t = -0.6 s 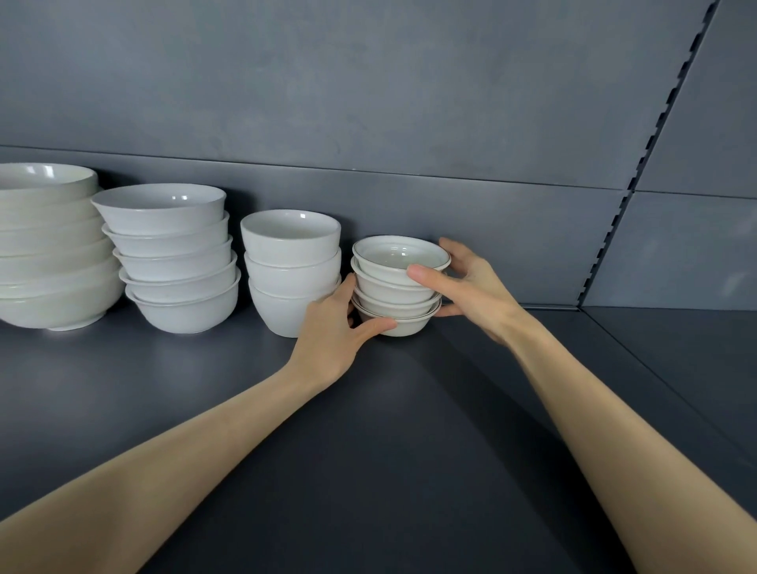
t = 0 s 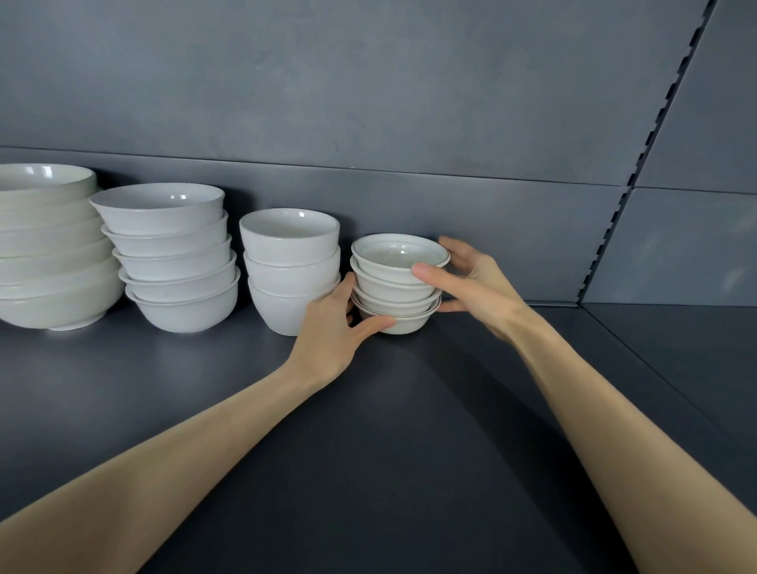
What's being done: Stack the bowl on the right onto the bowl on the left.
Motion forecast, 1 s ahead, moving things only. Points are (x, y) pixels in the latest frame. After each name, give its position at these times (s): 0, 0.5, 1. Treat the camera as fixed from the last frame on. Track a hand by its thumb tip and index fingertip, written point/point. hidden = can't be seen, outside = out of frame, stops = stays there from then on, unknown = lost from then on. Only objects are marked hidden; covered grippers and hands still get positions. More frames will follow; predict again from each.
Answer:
left hand: (394, 314)/(375, 271) (395, 315)/(375, 266) (382, 313)/(372, 289)
right hand: (414, 268)/(424, 242) (414, 268)/(432, 237) (414, 265)/(443, 233)

